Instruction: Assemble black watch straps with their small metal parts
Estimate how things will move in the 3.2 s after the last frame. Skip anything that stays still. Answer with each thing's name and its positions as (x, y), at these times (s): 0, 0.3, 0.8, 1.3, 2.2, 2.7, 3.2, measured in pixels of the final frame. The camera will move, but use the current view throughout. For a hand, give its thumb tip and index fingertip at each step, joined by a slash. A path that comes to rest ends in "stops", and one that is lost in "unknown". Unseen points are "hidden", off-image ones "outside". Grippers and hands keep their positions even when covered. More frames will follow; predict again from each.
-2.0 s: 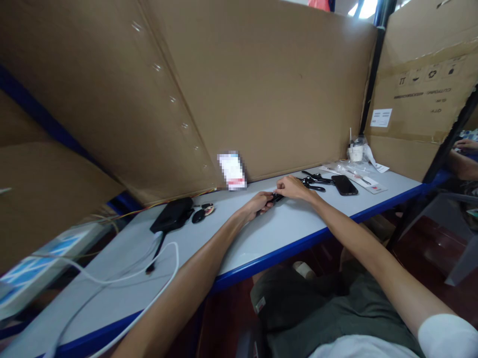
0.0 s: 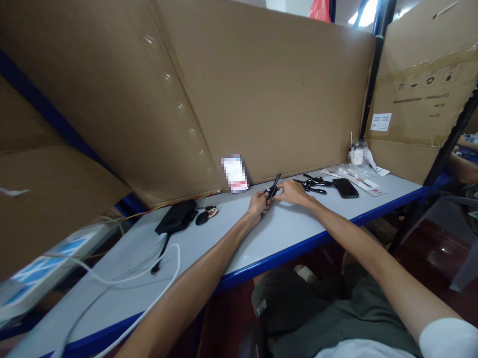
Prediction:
black watch strap: (273, 189) (273, 189) (273, 189) (276, 199) stops
right hand: (272, 198)/(276, 191) (272, 199)/(276, 191) (272, 198)/(276, 191) (281, 190)/(274, 190) stops

